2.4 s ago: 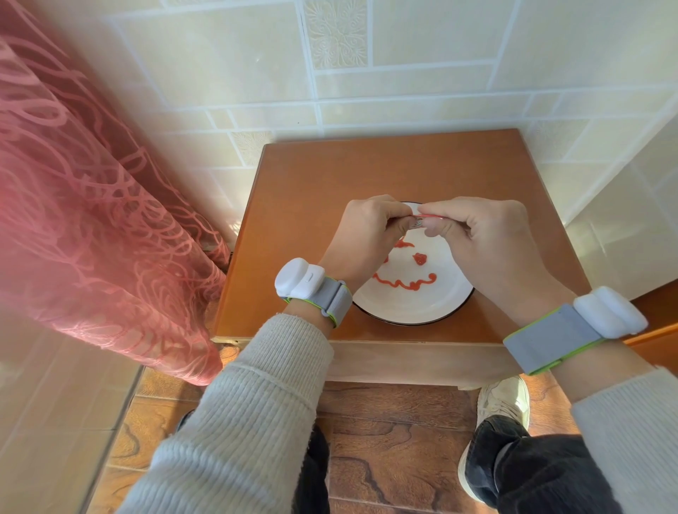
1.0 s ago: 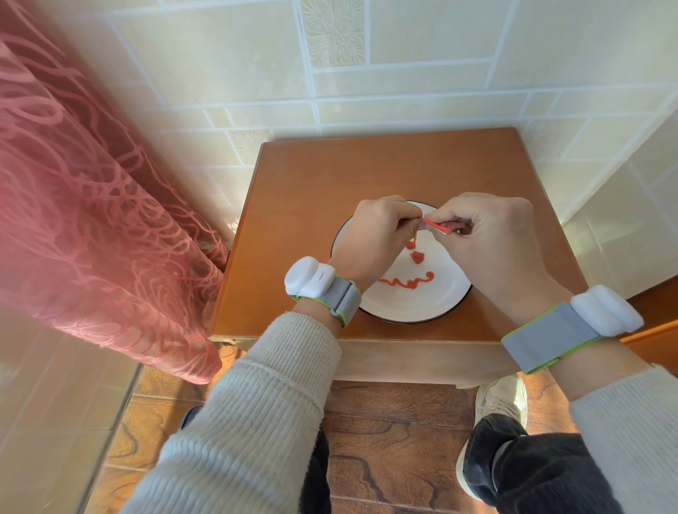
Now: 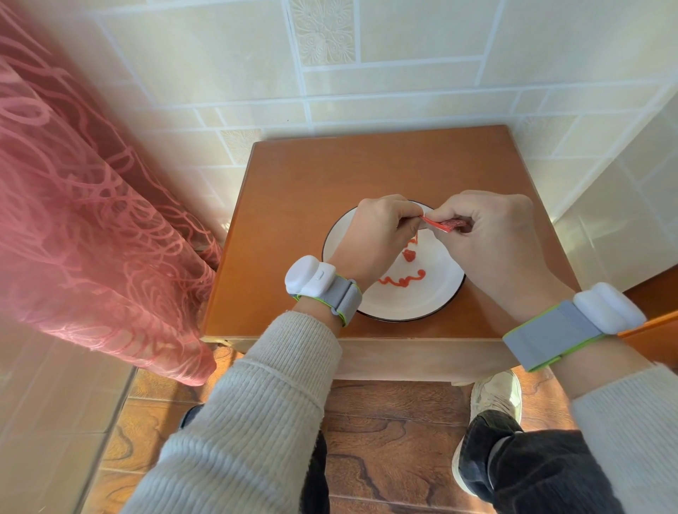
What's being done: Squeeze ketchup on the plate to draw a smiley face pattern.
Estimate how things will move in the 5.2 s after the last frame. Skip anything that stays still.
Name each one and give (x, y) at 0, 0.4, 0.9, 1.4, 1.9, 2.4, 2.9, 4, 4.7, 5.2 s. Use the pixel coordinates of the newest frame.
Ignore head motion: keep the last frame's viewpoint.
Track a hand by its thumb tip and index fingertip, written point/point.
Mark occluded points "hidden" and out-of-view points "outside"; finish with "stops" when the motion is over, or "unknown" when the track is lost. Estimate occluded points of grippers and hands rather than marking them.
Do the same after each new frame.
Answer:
red ketchup packet: (434, 224) (424, 210) (399, 209) (393, 222) (396, 210) (391, 209) (393, 214) stops
left hand: (413, 216)/(412, 226) (408, 211)/(410, 220) (376, 208)/(385, 211) (370, 220)/(377, 224) (374, 209)/(382, 211) (369, 204)/(375, 205) (381, 207)/(390, 196) (373, 212)/(372, 216) (382, 216)/(377, 221) (381, 215)/(379, 217)
right hand: (433, 219)/(433, 218) (431, 208)/(430, 197) (421, 197)/(416, 193) (408, 218)/(403, 211) (415, 205)/(412, 198) (413, 203)/(406, 196) (410, 202)/(406, 207) (402, 214)/(404, 212) (396, 220)/(395, 215) (401, 217)/(401, 212)

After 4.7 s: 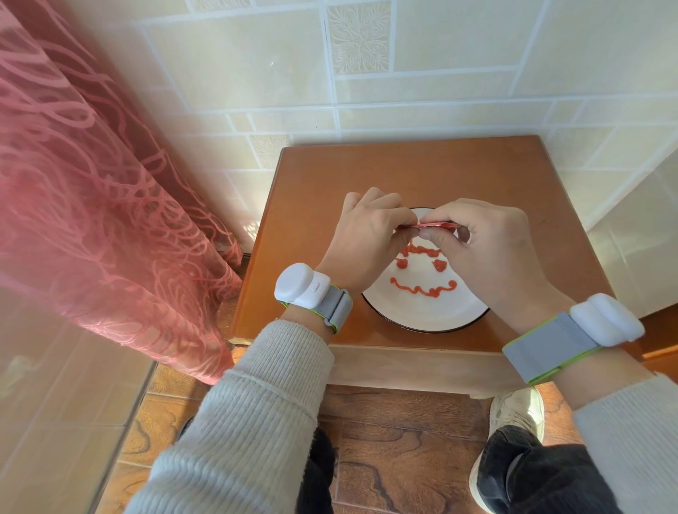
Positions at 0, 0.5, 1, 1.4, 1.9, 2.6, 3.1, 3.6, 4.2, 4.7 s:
red ketchup packet: (428, 225) (428, 225) (445, 227) (445, 227) (449, 226) (461, 234) (462, 234) (458, 238) (462, 236) (472, 239)
left hand: (414, 225)/(409, 230) (413, 224)/(411, 225) (429, 227)/(428, 228) (427, 225)/(426, 229) (427, 224)/(428, 230) (435, 229)/(436, 234) (435, 231)/(436, 236) (428, 236)/(430, 243) (429, 234)/(433, 242) (438, 236)/(441, 243)
right hand: (429, 230)/(427, 224) (434, 227)/(434, 221) (449, 232)/(450, 228) (449, 229)/(448, 227) (451, 228)/(451, 227) (452, 240)/(450, 230) (458, 239)/(454, 234) (452, 241)/(450, 239) (457, 239)/(456, 236) (466, 241)/(464, 240)

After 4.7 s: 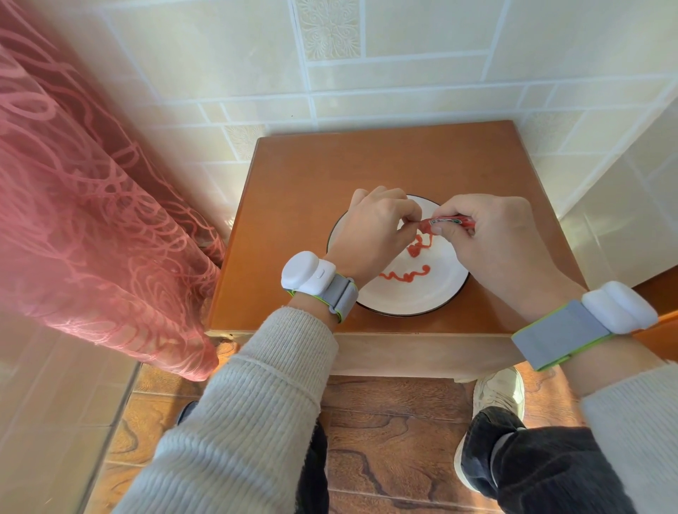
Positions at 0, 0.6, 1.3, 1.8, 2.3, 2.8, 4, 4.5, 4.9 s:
red ketchup packet: (443, 223) (445, 224) (430, 219) (402, 217) (384, 220) (384, 221) (376, 225) stops
left hand: (409, 222)/(413, 228) (412, 223)/(414, 230) (397, 219)/(400, 226) (367, 216)/(371, 224) (355, 219)/(363, 222) (351, 220)/(359, 224) (345, 223)/(350, 228) stops
right hand: (437, 225)/(435, 224) (443, 227)/(439, 226) (426, 221)/(424, 220) (392, 222)/(391, 218) (377, 222)/(373, 220) (373, 221)/(370, 221) (363, 223)/(357, 225) (361, 224)/(352, 225) (359, 226)/(350, 224)

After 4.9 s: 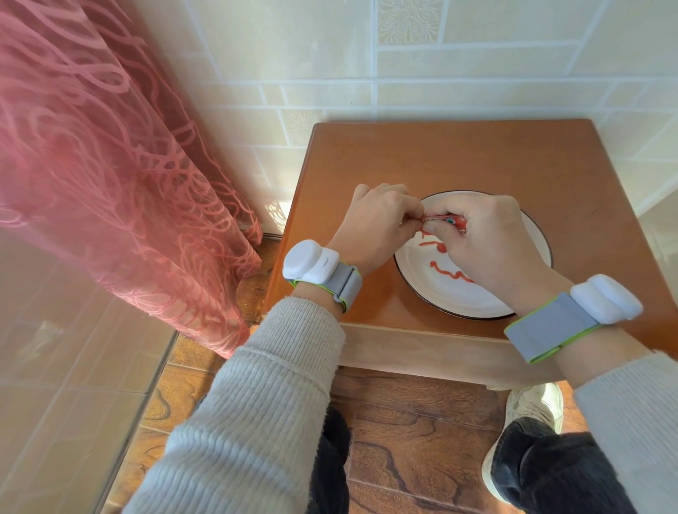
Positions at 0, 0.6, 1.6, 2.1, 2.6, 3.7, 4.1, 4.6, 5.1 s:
red ketchup packet: (445, 220) (489, 203) (495, 215) (491, 210) (498, 216) (496, 216) (494, 216) (491, 219) (485, 223)
left hand: (415, 219)/(417, 225) (471, 192)/(465, 198) (486, 205)/(480, 216) (471, 208)/(470, 214) (471, 216)/(469, 222) (464, 217)/(464, 220) (462, 216)/(464, 221) (457, 216)/(460, 225) (453, 220)/(455, 227)
right hand: (430, 221)/(421, 219) (519, 187)/(514, 188) (501, 196)/(499, 201) (508, 202)/(507, 206) (492, 219)/(489, 213) (495, 219)/(494, 220) (488, 219)/(482, 213) (476, 219)/(474, 218) (471, 223)/(465, 220)

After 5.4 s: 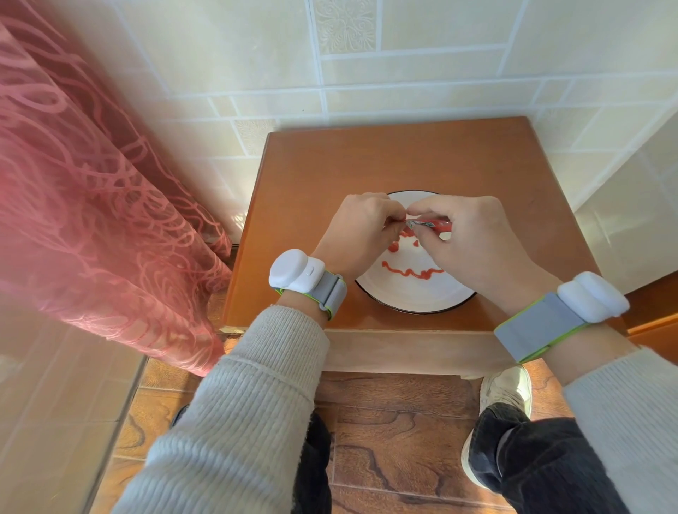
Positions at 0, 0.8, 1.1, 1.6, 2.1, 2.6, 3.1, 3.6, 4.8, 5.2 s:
red ketchup packet: (426, 225) (419, 229) (421, 224) (419, 233) (422, 225) (422, 217) (416, 231) (426, 216) (433, 234) (433, 245)
left hand: (394, 224)/(398, 230) (390, 227)/(397, 228) (396, 222)/(398, 226) (391, 227)/(397, 231) (392, 222)/(396, 226) (407, 212)/(404, 220) (415, 206)/(409, 222) (418, 214)/(412, 219) (411, 240)/(415, 245) (404, 252)/(415, 254)
right hand: (419, 223)/(408, 212) (436, 227)/(425, 225) (438, 222)/(431, 221) (441, 235)/(427, 231) (443, 225)/(431, 223) (442, 202)/(434, 202) (434, 197)/(430, 209) (449, 190)/(440, 194) (423, 239)/(421, 238) (418, 252)/(417, 247)

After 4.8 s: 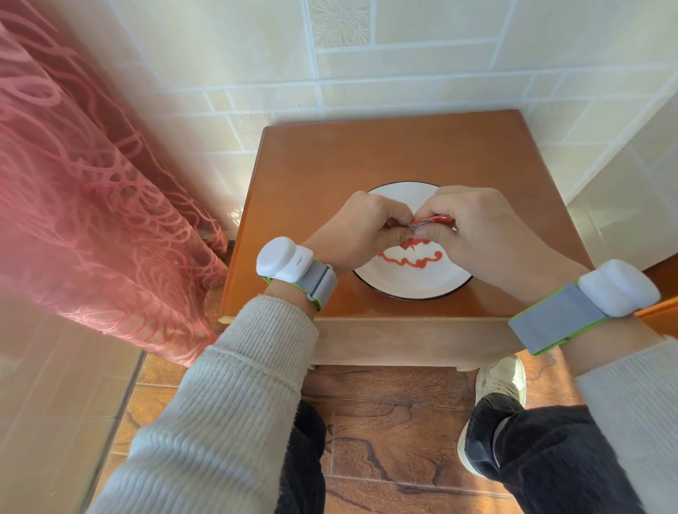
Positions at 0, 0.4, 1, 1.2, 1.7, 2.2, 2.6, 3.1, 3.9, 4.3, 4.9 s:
red ketchup packet: (427, 223) (427, 234) (425, 237) (426, 238) (425, 240) (420, 244) (425, 237) (424, 232) (420, 247) (430, 233) (420, 214)
left hand: (405, 229)/(409, 234) (399, 240)/(409, 243) (399, 247)/(411, 250) (398, 247)/(411, 251) (396, 250)/(408, 253) (397, 252)/(404, 255) (401, 247)/(408, 250) (400, 238)/(409, 241) (395, 247)/(400, 250) (402, 236)/(409, 241) (392, 213)/(395, 219)
right hand: (417, 227)/(415, 227) (413, 241)/(411, 236) (409, 244)/(407, 237) (407, 248)/(404, 239) (409, 250)/(406, 244) (403, 255)/(404, 252) (409, 249)/(410, 244) (412, 239)/(410, 236) (413, 256)/(411, 257) (418, 243)/(418, 239) (439, 206)/(429, 206)

